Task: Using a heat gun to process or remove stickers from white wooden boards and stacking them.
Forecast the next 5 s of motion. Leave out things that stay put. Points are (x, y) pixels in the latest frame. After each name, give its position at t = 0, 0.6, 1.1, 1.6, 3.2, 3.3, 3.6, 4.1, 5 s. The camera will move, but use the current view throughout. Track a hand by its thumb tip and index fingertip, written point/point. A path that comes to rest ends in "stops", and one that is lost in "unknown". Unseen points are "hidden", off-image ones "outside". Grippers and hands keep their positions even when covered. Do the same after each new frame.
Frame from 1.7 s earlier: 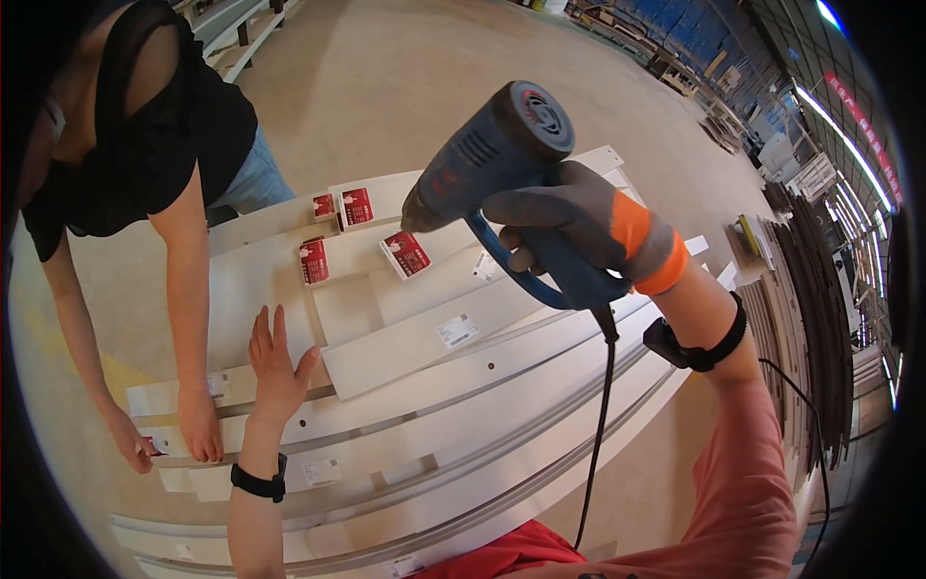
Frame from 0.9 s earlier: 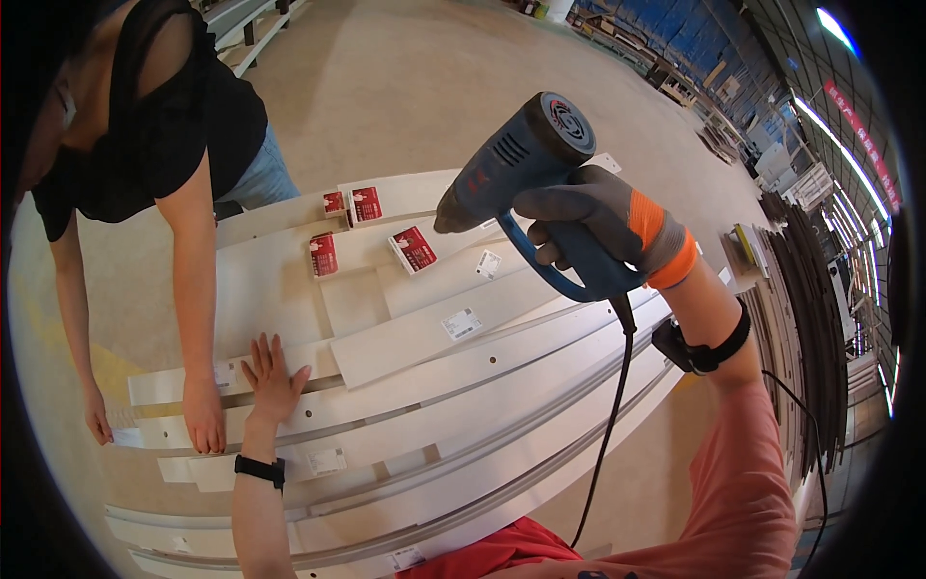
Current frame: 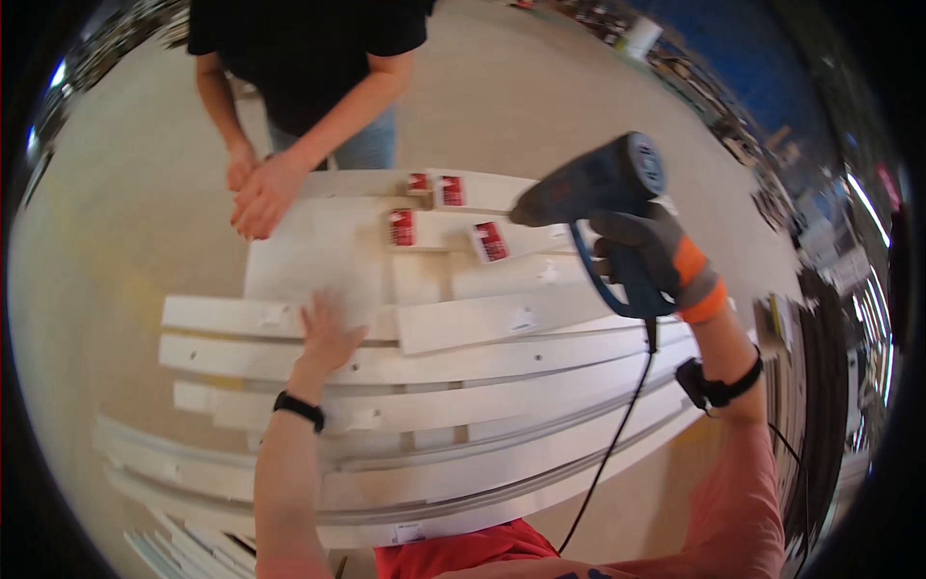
blue corded heat gun: (602, 195) (587, 195) (610, 215) (607, 209) (471, 167) (468, 168) (458, 168) (473, 173) (477, 174)
right hand: (604, 219)/(596, 222) (588, 220)/(579, 225) (613, 251)/(602, 249) (608, 241)/(600, 243) (454, 205)/(460, 201) (453, 205)/(459, 201) (442, 197)/(453, 204) (469, 192)/(469, 193) (479, 192)/(481, 201)

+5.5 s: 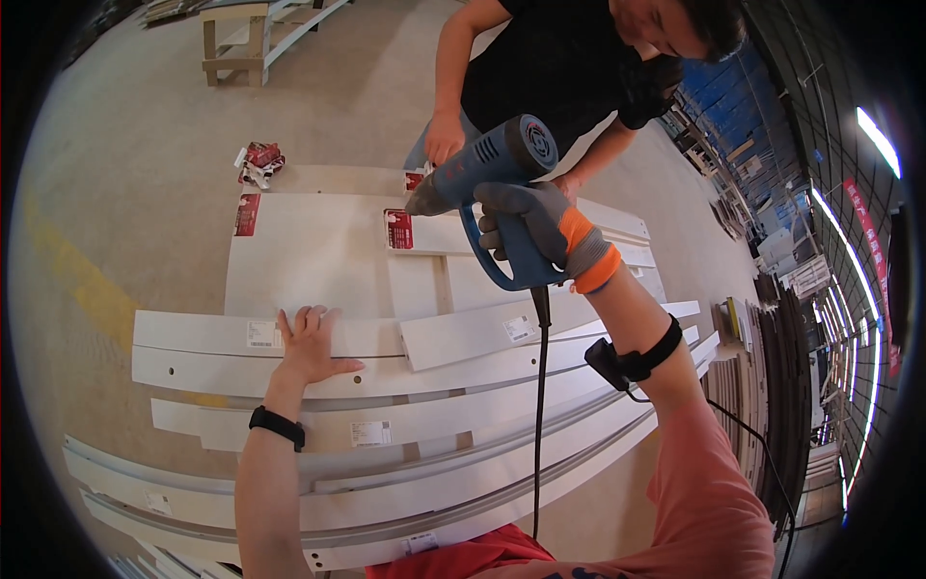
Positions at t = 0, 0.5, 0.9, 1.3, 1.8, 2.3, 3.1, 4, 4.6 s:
blue corded heat gun: (488, 179) (492, 193) (488, 189) (501, 186) (517, 193) (512, 198) (495, 184) (513, 202) (520, 208)
right hand: (485, 193)/(484, 205) (501, 216)/(488, 219) (492, 211)/(484, 218) (508, 204)/(498, 212) (531, 210)/(515, 218) (523, 217)/(515, 230) (504, 201)/(495, 212) (517, 225)/(511, 232) (522, 230)/(515, 235)

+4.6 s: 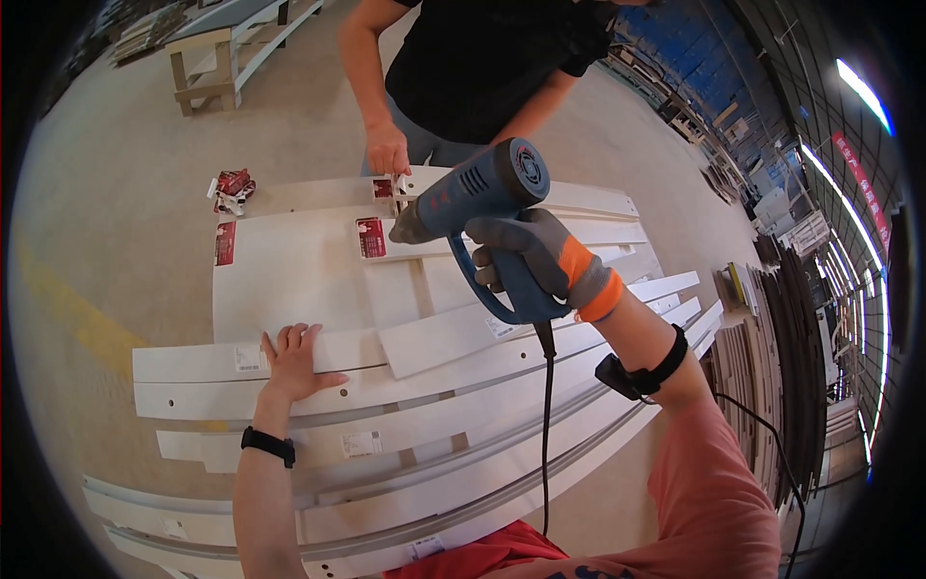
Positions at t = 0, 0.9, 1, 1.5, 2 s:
blue corded heat gun: (476, 204) (463, 211) (457, 206) (473, 298) (717, 488)
left hand: (346, 385)/(314, 326) (347, 385)/(313, 327) (349, 384)/(315, 326) (349, 380)/(321, 325) (290, 321)/(287, 306)
right hand: (479, 227)/(476, 232) (464, 238)/(458, 244) (458, 230)/(451, 238) (525, 330)/(476, 330) (725, 508)/(708, 498)

